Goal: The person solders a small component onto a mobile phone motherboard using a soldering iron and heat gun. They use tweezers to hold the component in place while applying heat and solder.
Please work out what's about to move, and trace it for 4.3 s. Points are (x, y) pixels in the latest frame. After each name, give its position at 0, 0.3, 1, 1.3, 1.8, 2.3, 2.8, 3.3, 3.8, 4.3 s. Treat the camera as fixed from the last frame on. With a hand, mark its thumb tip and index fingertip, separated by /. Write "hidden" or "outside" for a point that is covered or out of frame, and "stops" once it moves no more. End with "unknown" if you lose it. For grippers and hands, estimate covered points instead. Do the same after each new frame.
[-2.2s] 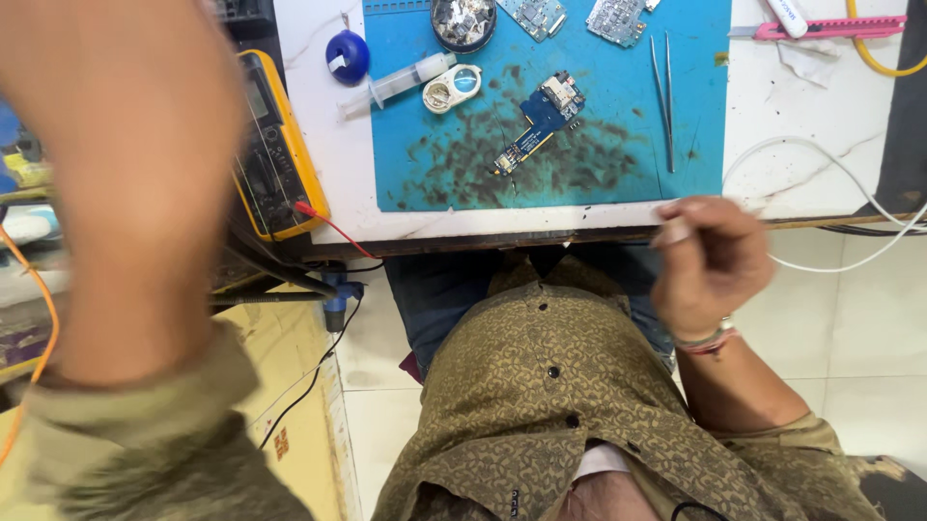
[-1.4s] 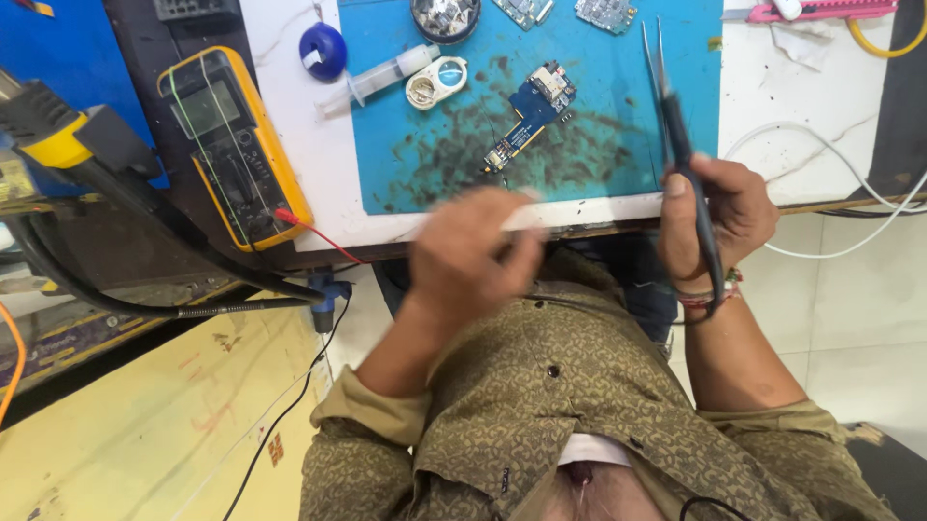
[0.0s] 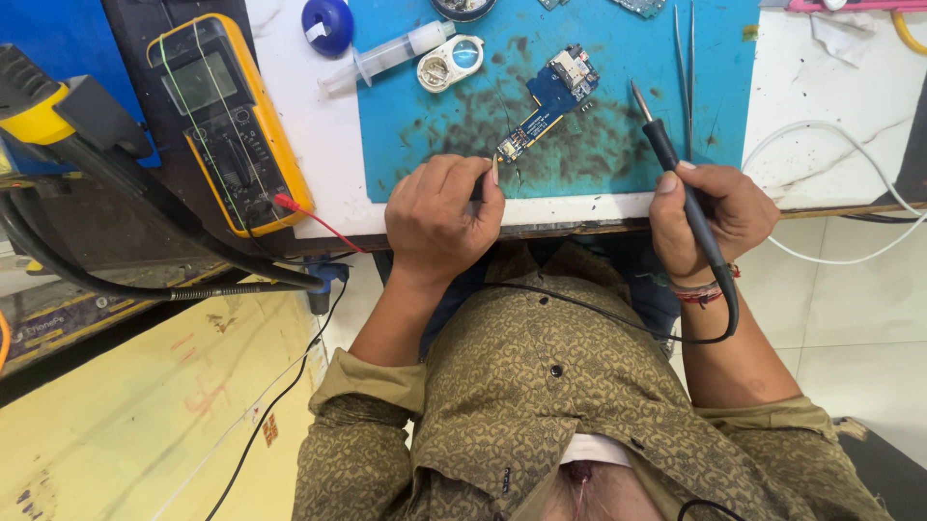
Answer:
black-handled soldering iron: (681, 188) (678, 186) (643, 211) (595, 224) stops
right hand: (672, 174)/(685, 173) (671, 170)/(682, 169) (634, 202)/(649, 195) (581, 216)/(596, 208) (573, 213)/(587, 208) stops

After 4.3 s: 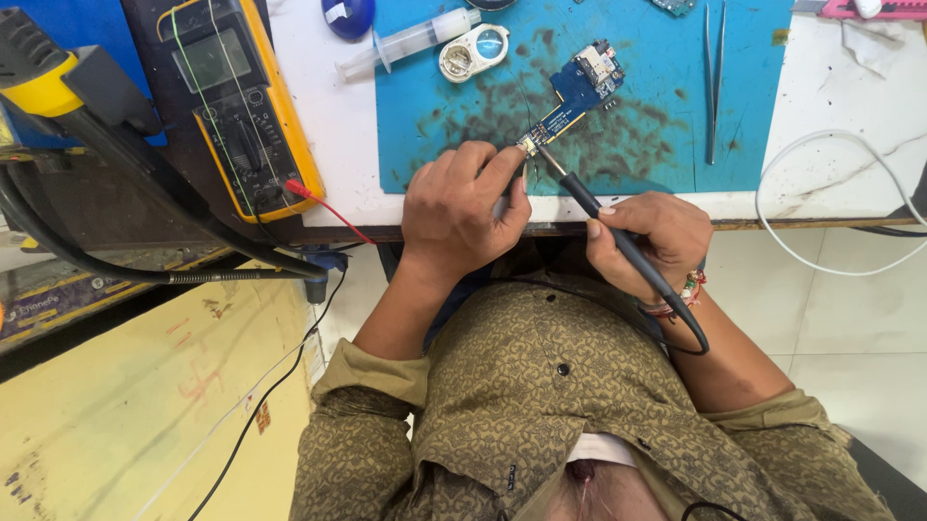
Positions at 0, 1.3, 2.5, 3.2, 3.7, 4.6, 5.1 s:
black-handled soldering iron: (613, 227) (615, 230) (649, 220) (724, 230) (712, 203) stops
right hand: (594, 217)/(609, 214) (599, 219)/(616, 218) (641, 215)/(652, 197) (713, 205)/(735, 207) (696, 176)/(710, 185) stops

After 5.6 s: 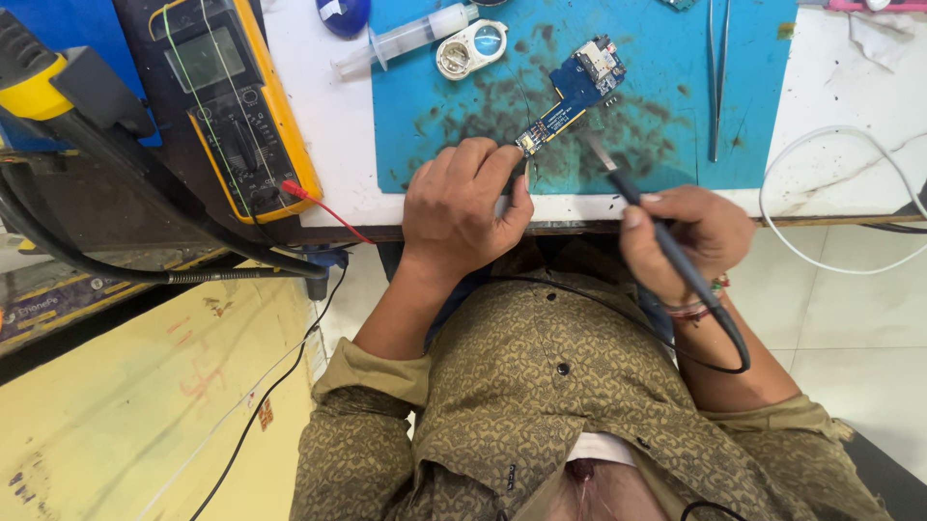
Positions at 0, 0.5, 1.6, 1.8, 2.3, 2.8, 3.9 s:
black-handled soldering iron: (658, 232) (617, 228) (615, 227) (613, 226) (613, 225) (652, 226) (669, 223)
right hand: (636, 203)/(653, 201) (592, 207)/(611, 206) (590, 205)/(610, 204) (585, 203)/(607, 204) (586, 204)/(608, 203) (629, 202)/(645, 195) (650, 196)/(669, 199)

